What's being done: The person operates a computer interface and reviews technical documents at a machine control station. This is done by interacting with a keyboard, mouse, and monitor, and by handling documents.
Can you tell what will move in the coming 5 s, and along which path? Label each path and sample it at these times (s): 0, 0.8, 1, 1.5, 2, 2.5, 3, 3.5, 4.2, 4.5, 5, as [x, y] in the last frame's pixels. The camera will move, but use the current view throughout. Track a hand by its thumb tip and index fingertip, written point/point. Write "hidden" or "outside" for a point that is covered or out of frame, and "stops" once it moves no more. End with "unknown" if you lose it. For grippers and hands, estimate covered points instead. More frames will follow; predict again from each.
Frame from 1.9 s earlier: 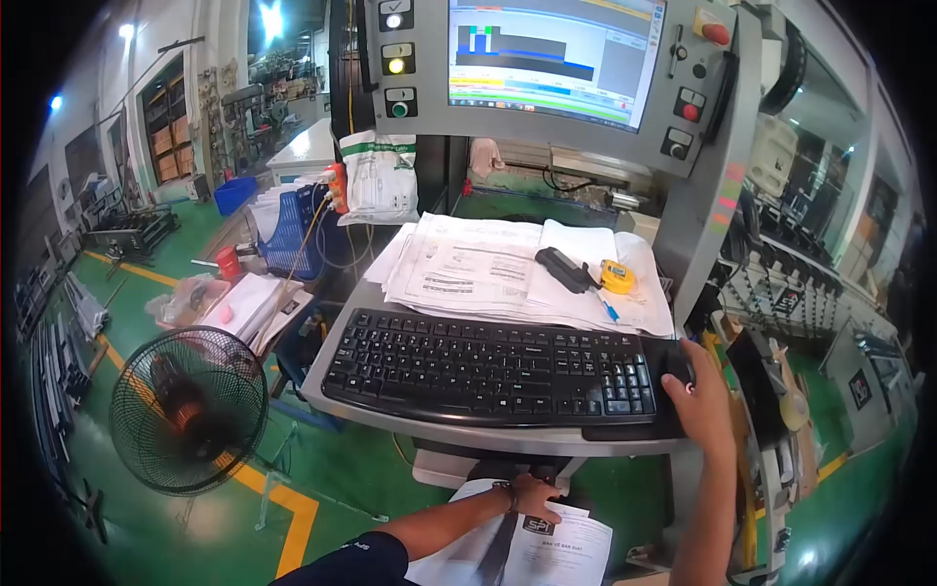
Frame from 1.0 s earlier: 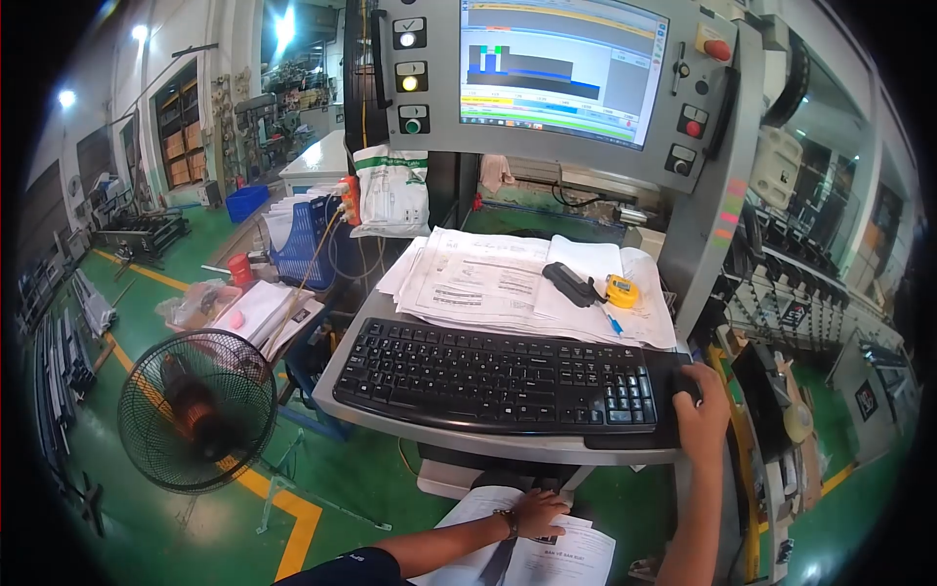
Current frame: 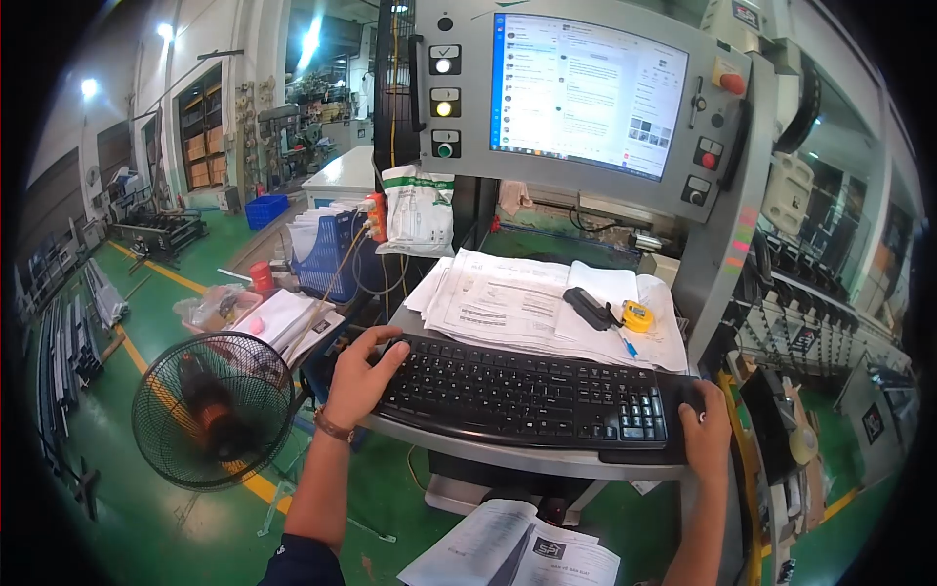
black computer mouse: [693, 400] [697, 405] [696, 403] [696, 400] [664, 403] [681, 412] stops
left hand: [405, 350]/[400, 335] [420, 377]/[412, 344] [421, 378]/[412, 344] [425, 405]/[416, 353] [432, 424]/[420, 355] [431, 423]/[423, 363] [433, 424]/[423, 359] [432, 424]/[422, 358] [428, 416]/[418, 355] [430, 420]/[418, 359] [422, 431]/[426, 395]
right hand: [687, 408]/[697, 383] [694, 416]/[700, 389] [694, 415]/[699, 388] [693, 413]/[701, 386] [662, 417]/[668, 396] [504, 448]/[503, 417] [467, 421]/[467, 400] [503, 398]/[500, 384] [593, 437]/[596, 420] [557, 440]/[563, 420] [508, 429]/[513, 405]

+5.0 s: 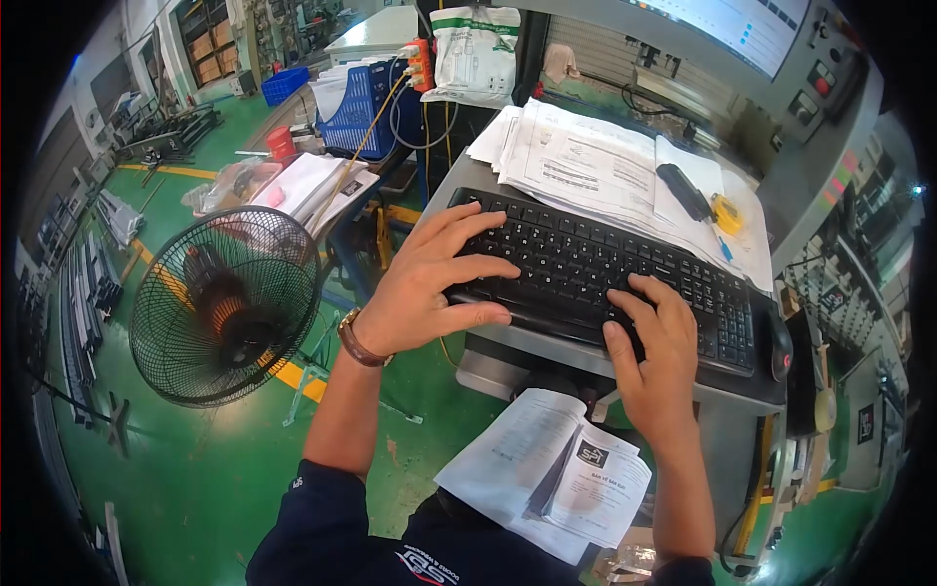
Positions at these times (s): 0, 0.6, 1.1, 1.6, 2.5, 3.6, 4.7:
left hand: [497, 324]/[506, 275] [509, 316]/[483, 231] [504, 313]/[473, 243] [503, 317]/[502, 254] [535, 315]/[537, 230] [511, 306]/[490, 227] [507, 306]/[492, 230]
right hand: [610, 330]/[619, 299] [576, 295]/[591, 261] [531, 283]/[543, 247] [602, 305]/[603, 278] [608, 302]/[630, 266] [595, 296]/[603, 268] [582, 347]/[585, 313]

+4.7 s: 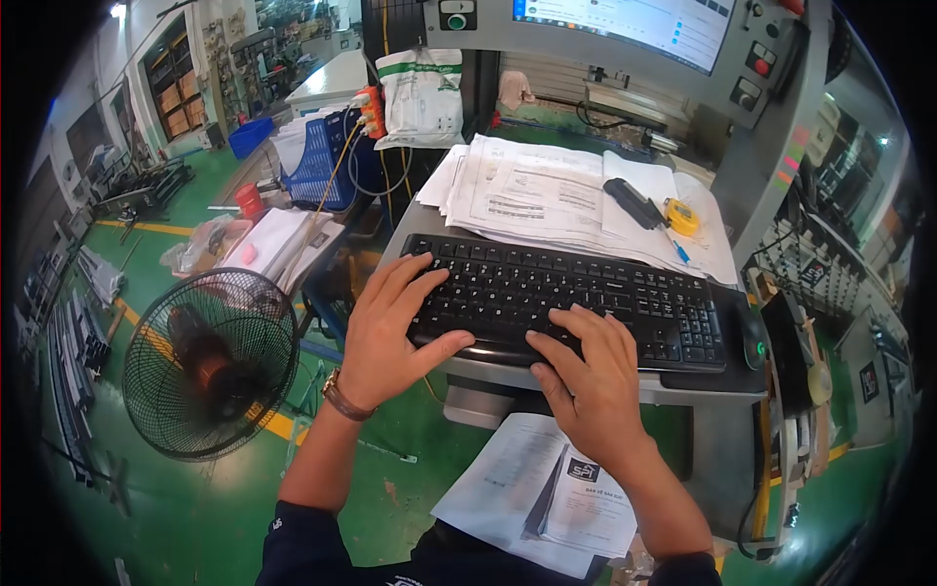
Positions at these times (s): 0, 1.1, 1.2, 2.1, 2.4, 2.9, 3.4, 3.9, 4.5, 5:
left hand: [463, 341]/[440, 273] [469, 345]/[426, 261] [468, 346]/[427, 262] [464, 339]/[453, 281] [468, 339]/[446, 272] [465, 337]/[442, 271] [466, 340]/[446, 275] [463, 343]/[428, 275] [456, 352]/[451, 299] [458, 340]/[437, 283]
right hand: [539, 371]/[535, 339] [541, 370]/[542, 338] [541, 370]/[542, 339] [545, 370]/[552, 333] [594, 356]/[625, 313] [601, 361]/[629, 316] [570, 365]/[586, 329] [495, 363]/[499, 316] [504, 346]/[520, 302] [512, 360]/[519, 332]

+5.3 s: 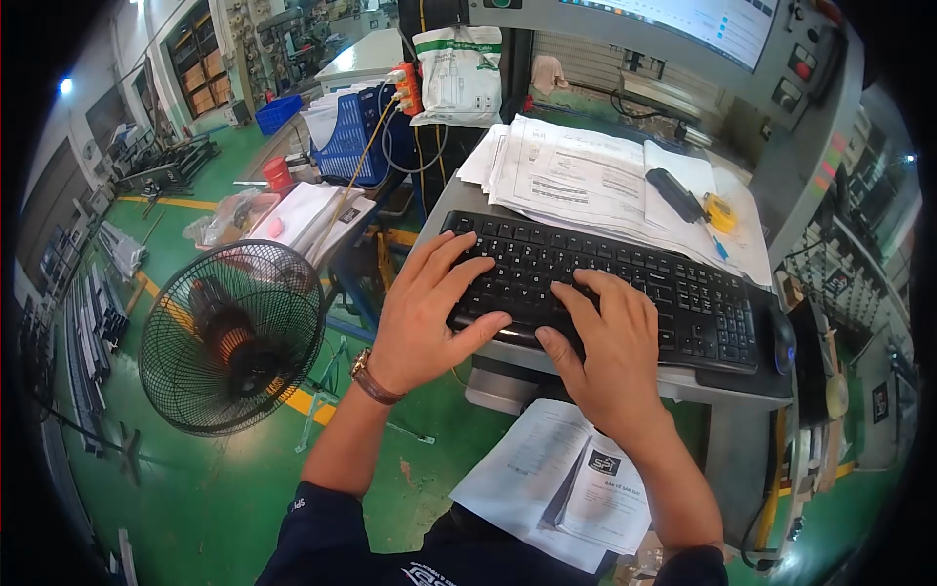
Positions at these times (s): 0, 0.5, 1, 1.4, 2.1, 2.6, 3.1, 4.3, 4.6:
right hand: [544, 336]/[562, 288] [518, 312]/[538, 263] [567, 333]/[596, 278] [598, 321]/[628, 271] [522, 315]/[541, 265] [557, 355]/[575, 298] [568, 344]/[584, 304] [556, 328]/[561, 293] [582, 348]/[596, 303]

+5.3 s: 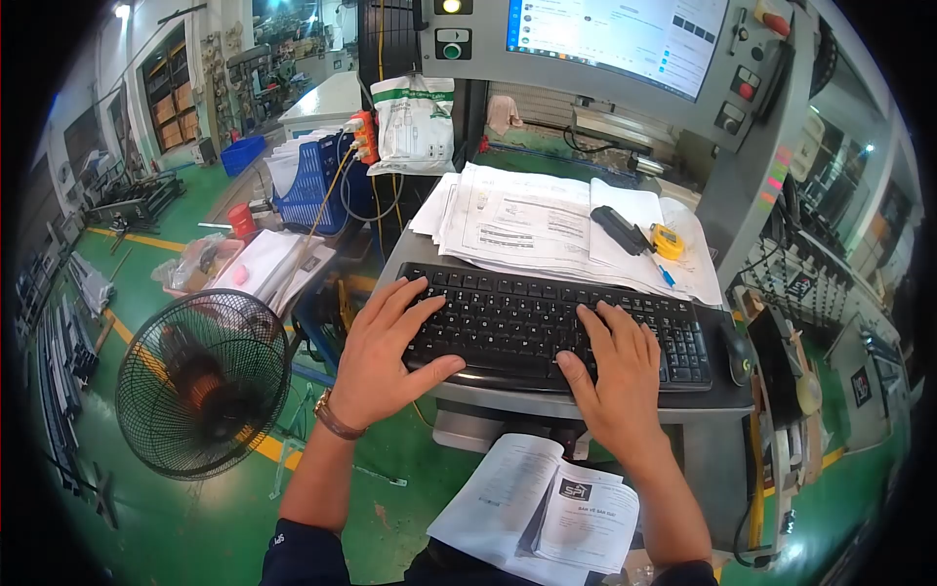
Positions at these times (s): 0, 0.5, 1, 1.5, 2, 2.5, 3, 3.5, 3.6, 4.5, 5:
left hand: [458, 366]/[434, 302] [457, 365]/[434, 301] [456, 366]/[435, 301] [456, 366]/[435, 300] [456, 366]/[436, 300] [454, 366]/[439, 304] [448, 376]/[450, 330] [458, 368]/[422, 313] stops

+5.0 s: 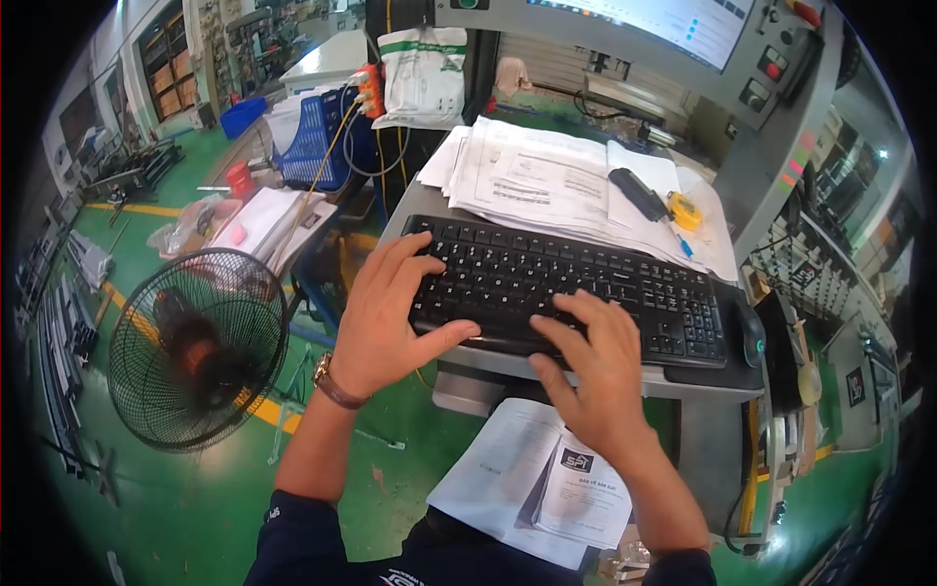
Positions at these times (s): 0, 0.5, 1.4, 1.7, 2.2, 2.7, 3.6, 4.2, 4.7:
left hand: [469, 331]/[432, 268] [469, 332]/[438, 266] [469, 332]/[433, 262] [465, 329]/[424, 271] [464, 328]/[443, 265] [464, 327]/[445, 262] [465, 332]/[462, 275] [474, 330]/[476, 261] [473, 334]/[471, 262]
right hand: [536, 362]/[538, 324] [538, 336]/[556, 296] [511, 298]/[509, 283] [526, 295]/[525, 278] [519, 328]/[517, 315] [511, 321]/[513, 289] [555, 329]/[568, 292] [549, 339]/[557, 309] [547, 344]/[553, 317]

